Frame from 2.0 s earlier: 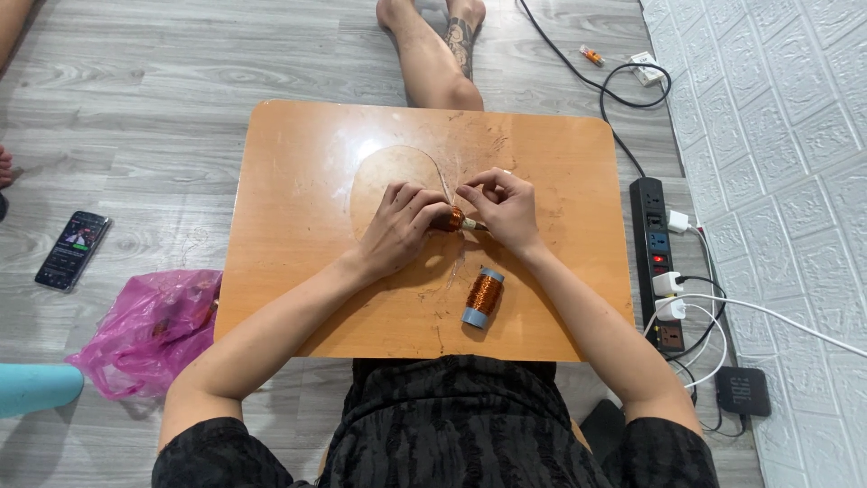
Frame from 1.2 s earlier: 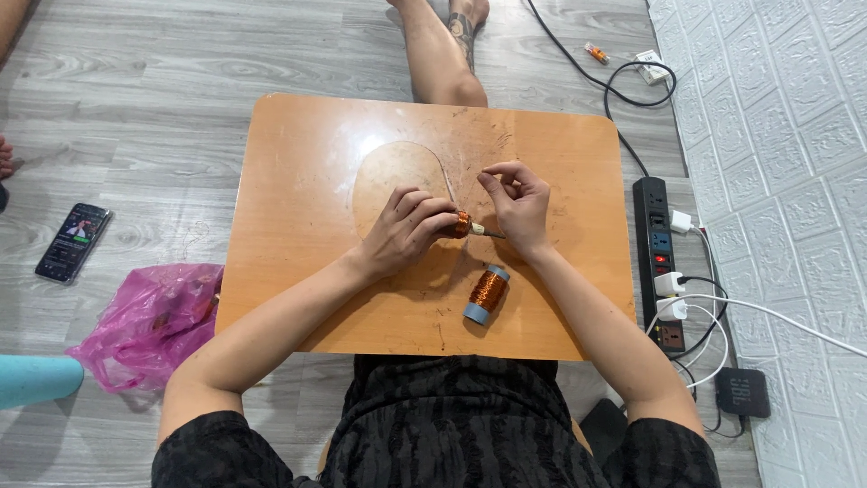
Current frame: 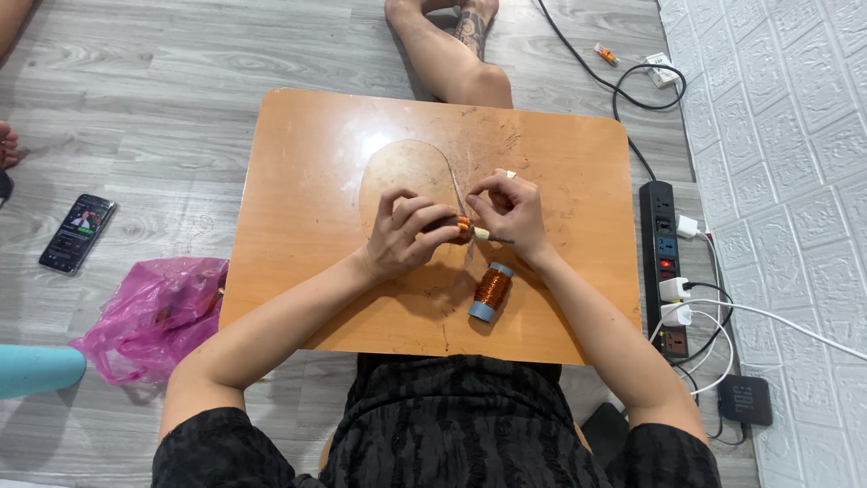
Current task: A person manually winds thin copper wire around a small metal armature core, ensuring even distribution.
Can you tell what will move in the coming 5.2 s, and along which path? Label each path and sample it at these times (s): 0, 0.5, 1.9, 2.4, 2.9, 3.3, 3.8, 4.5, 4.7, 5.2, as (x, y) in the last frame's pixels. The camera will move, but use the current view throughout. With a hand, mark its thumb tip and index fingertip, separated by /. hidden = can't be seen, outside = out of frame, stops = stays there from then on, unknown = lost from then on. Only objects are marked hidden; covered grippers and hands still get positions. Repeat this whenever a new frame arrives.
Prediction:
copper-wound metal armature with shaft: (452, 228) (438, 188) (453, 214) (456, 216) (457, 219) (460, 222) (458, 218) (442, 191) (450, 202) (453, 204)
left hand: (452, 230)/(461, 225) (452, 201)/(441, 176) (462, 223)/(463, 202) (446, 211)/(464, 209) (448, 213)/(464, 213) (462, 221)/(473, 219) (453, 218)/(468, 214) (447, 200)/(441, 176) (452, 213)/(453, 187) (451, 216)/(459, 191)
right hand: (465, 198)/(472, 196) (457, 219)/(452, 216) (467, 198)/(472, 197) (466, 197)/(472, 197) (473, 191)/(478, 185) (470, 193)/(474, 188) (469, 197)/(476, 192) (459, 216)/(457, 213) (463, 212)/(462, 216) (475, 191)/(479, 193)

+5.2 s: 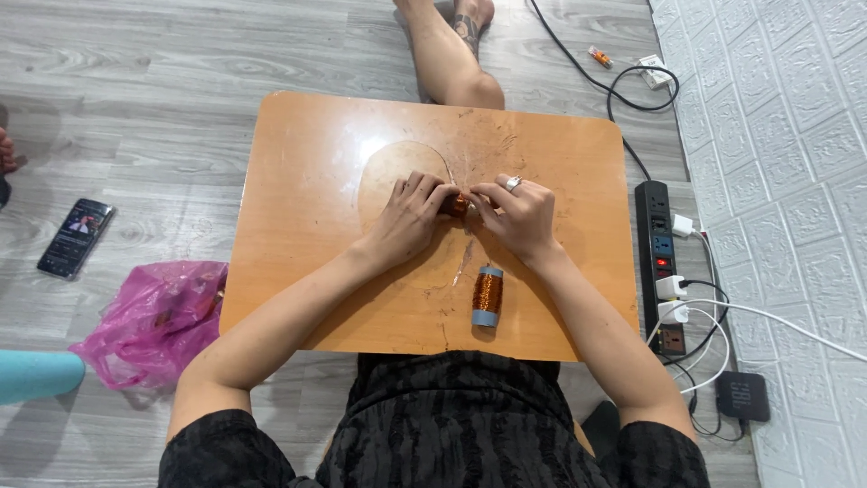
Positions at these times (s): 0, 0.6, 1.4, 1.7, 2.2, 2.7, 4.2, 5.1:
copper-wound metal armature with shaft: (451, 203) (456, 211) (434, 187) (420, 177) (426, 176) (449, 187) (443, 196) (450, 204)
left hand: (449, 215)/(458, 190) (457, 216)/(469, 193) (446, 196)/(437, 167) (433, 180)/(429, 161) (438, 180)/(430, 164) (450, 198)/(449, 175) (443, 204)/(447, 184) (443, 221)/(451, 191)
right hand: (473, 189)/(477, 192) (469, 189)/(470, 183) (454, 210)/(450, 208) (459, 207)/(450, 205) (456, 211)/(448, 209) (457, 214)/(456, 212) (460, 202)/(456, 202) (454, 207)/(452, 209)

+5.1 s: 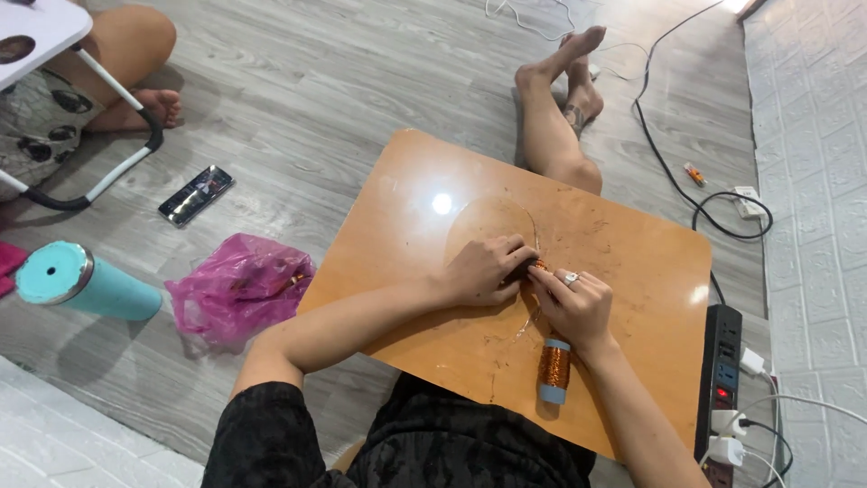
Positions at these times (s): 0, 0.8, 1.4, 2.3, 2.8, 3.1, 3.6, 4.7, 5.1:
copper-wound metal armature with shaft: (530, 267) (528, 263) (527, 266) (532, 269) (523, 270) (523, 271) (524, 275) (518, 279) (516, 278)
left hand: (518, 281)/(534, 256) (525, 279)/(531, 259) (523, 279)/(529, 255) (522, 277)/(540, 258) (518, 284)/(533, 258) (522, 284)/(531, 258) (522, 283)/(536, 259) (519, 299)/(534, 246) (516, 299)/(533, 238)
right hand: (537, 271)/(535, 272) (541, 266)/(537, 271) (534, 267)/(538, 270) (543, 275)/(551, 281) (558, 264)/(555, 262) (564, 268)/(555, 268) (564, 291)/(548, 285) (560, 283)/(557, 282) (571, 293)/(554, 283)

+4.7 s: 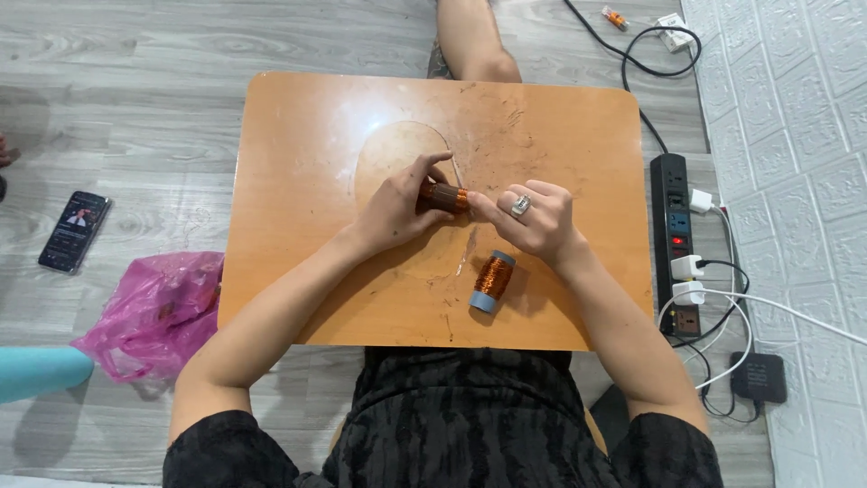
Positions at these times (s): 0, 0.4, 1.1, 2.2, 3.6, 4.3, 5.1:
copper-wound metal armature with shaft: (444, 198) (442, 198) (446, 197) (452, 192) (433, 175) (415, 156) (410, 162)
left hand: (453, 217)/(450, 157) (449, 219)/(446, 148) (451, 213)/(456, 178) (456, 203)/(462, 176) (448, 187)/(438, 162) (431, 169)/(420, 143) (424, 180)/(421, 146)
right hand: (477, 195)/(475, 194) (490, 202)/(472, 195) (496, 195)/(478, 193) (473, 201)/(460, 198) (492, 158)/(486, 158) (475, 176)/(475, 151) (475, 181)/(469, 164)

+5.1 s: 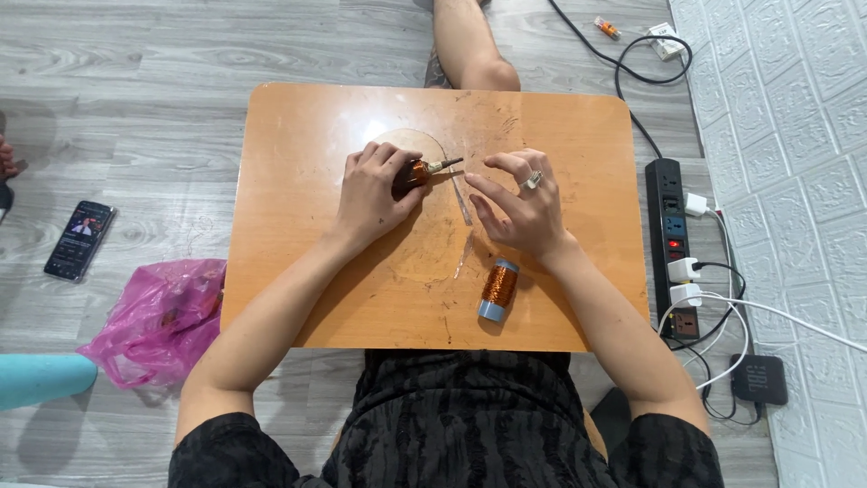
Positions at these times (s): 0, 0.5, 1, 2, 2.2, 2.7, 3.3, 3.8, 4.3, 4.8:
copper-wound metal armature with shaft: (409, 174) (412, 176) (419, 181) (463, 160) (461, 160) (460, 154) (463, 149) (464, 156) (465, 171) (471, 222)
blue-grey spool of copper wire: (499, 290) (499, 290) (496, 293) (468, 284) (472, 287) (472, 287) (472, 287) (495, 338) (474, 246) (469, 205)
left hand: (424, 191)/(419, 158) (426, 194)/(422, 156) (425, 204)/(428, 169) (464, 173)/(470, 150) (464, 173)/(471, 149) (470, 167)/(473, 144) (463, 164)/(469, 135) (461, 178)/(472, 144) (476, 189)/(469, 183) (464, 217)/(474, 185)
right hand: (472, 191)/(465, 175) (481, 195)/(469, 185) (527, 286)/(485, 280) (489, 294)/(464, 264) (477, 318)/(460, 251) (472, 209)/(466, 177) (448, 227)/(464, 173) (505, 354)/(464, 331) (465, 263)/(456, 235) (458, 246)/(461, 171)

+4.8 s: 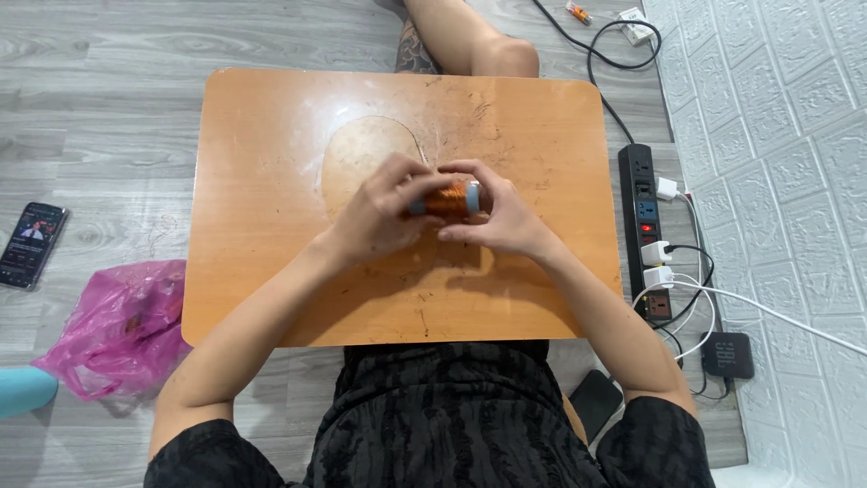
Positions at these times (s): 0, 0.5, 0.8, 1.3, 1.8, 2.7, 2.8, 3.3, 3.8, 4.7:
copper-wound metal armature with shaft: (447, 224) (457, 282) stops
blue-grey spool of copper wire: (446, 199) (414, 153) (428, 167) (413, 158) (389, 157) (368, 143) (371, 147) (442, 225) (428, 179) (429, 199)
left hand: (441, 210)/(450, 178) (411, 162)/(420, 145) (437, 186)/(435, 153) (426, 176)/(418, 145) (406, 163)/(408, 143) (390, 148)/(382, 115) (392, 155)/(385, 120) (443, 241)/(448, 206) (438, 193)/(439, 158) (427, 204)/(433, 186)
right hand: (436, 241)/(436, 164) (468, 182)/(471, 167) (435, 207)/(458, 160) (444, 196)/(440, 193) (450, 194)/(443, 195) (457, 190)/(449, 189) (457, 186)/(451, 186) (466, 169)/(465, 172) (451, 200)/(442, 200) (450, 190)/(454, 198)

